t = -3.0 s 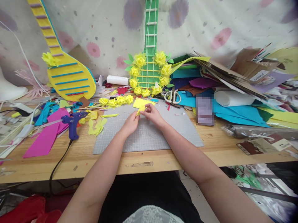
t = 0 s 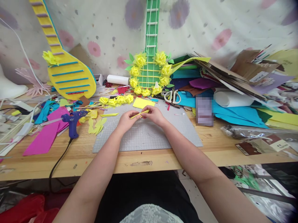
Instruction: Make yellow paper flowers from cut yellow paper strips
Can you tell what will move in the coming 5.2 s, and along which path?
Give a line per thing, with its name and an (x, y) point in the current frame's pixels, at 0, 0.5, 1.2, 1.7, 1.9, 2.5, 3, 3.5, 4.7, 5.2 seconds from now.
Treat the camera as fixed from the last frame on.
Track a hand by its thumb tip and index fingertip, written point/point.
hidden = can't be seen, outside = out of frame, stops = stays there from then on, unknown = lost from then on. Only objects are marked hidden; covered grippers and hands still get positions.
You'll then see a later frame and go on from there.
left hand: (141, 115)/(140, 114) (140, 113)/(138, 114) (141, 114)/(139, 115) (143, 115)/(141, 115) (144, 115)/(141, 116) (143, 114)/(141, 114) (140, 111)/(140, 113) (135, 108)/(136, 113) (145, 114)/(145, 116) (146, 114)/(147, 118)
right hand: (140, 114)/(143, 113) (139, 113)/(144, 108) (142, 111)/(145, 109) (141, 108)/(144, 111) (144, 106)/(145, 109) (140, 110)/(144, 106) (143, 107)/(149, 104) (146, 106)/(152, 104) (141, 109)/(146, 105) (140, 109)/(145, 106)

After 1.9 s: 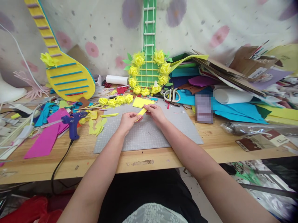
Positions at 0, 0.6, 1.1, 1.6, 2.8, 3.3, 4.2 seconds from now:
pleated yellow paper piece: (142, 112) (141, 111) (141, 111) (141, 109) (140, 114) (141, 111) (129, 103)
left hand: (144, 115)/(141, 115) (143, 113)/(141, 114) (140, 111)/(140, 112) (135, 108)/(136, 113) (144, 113)/(145, 116) (146, 113)/(147, 118) (134, 105)/(136, 109)
right hand: (144, 105)/(145, 108) (140, 110)/(143, 106) (143, 106)/(149, 104) (145, 105)/(152, 103) (141, 108)/(146, 104) (140, 108)/(145, 105) (163, 92)/(165, 92)

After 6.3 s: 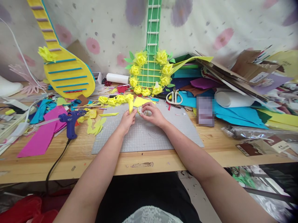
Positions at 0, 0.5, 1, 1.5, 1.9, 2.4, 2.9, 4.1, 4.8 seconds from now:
pleated yellow paper piece: (131, 106) (131, 105) (131, 105) (130, 104) (130, 105) (129, 104) (131, 104) (138, 111) (140, 109)
small roll of gold twist wire: (141, 111) (141, 113) (140, 113) (140, 114) (140, 114) (142, 113) (146, 110) (150, 107) (150, 106)
right hand: (141, 115)/(142, 113) (138, 114)/(141, 113) (137, 113)/(135, 112) (138, 113)/(135, 112) (137, 113)/(137, 115) (139, 115)/(136, 111) (142, 109)/(143, 110) (147, 103)/(148, 105) (143, 109)/(149, 104)

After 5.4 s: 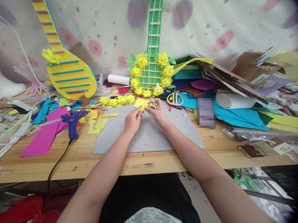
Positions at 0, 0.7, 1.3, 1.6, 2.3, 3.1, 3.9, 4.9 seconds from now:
small roll of gold twist wire: (153, 106) (152, 107) (147, 111) stops
left hand: (143, 112)/(143, 106) (141, 110)/(141, 110) (138, 109)/(137, 110) (139, 109)/(138, 111) (140, 110)/(139, 111) (140, 109)/(139, 112) (141, 109)/(140, 111) (142, 111)/(142, 113)
right hand: (146, 106)/(153, 103) (145, 106)/(151, 103) (142, 111)/(142, 113) (141, 111)/(142, 112) (141, 111)/(143, 113) (142, 113)/(142, 114) stops

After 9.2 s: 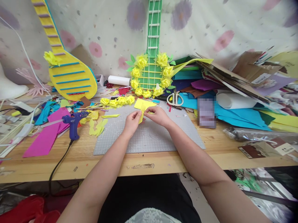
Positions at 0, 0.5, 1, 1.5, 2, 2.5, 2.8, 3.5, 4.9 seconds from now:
pleated yellow paper piece: (142, 114) (141, 114) (141, 115) (139, 115) (136, 113) (137, 114) (136, 114) (134, 106) (132, 107)
small roll of gold twist wire: (149, 113) (150, 113) (150, 113) (149, 113) (147, 113) (146, 114) (145, 115) (139, 116) (136, 116)
white-handled scissors: (175, 99) (175, 99) (175, 99) (175, 99) (175, 99) (175, 99) (175, 99) (172, 98) (154, 110)
left hand: (143, 111)/(145, 113) (141, 113)/(143, 114) (140, 113)/(142, 115) (142, 111)/(140, 114) (139, 111)/(137, 115) (139, 111)/(138, 114) (138, 110)/(138, 113) (139, 105)/(135, 106) (135, 106)/(132, 106)
right hand: (145, 113)/(145, 115) (144, 113)/(144, 115) (144, 112)/(144, 114) (143, 113)/(142, 115) (142, 113)/(141, 112) (143, 113)/(141, 112) (144, 112)/(141, 113) (171, 99)/(177, 94) (153, 115)/(156, 109)

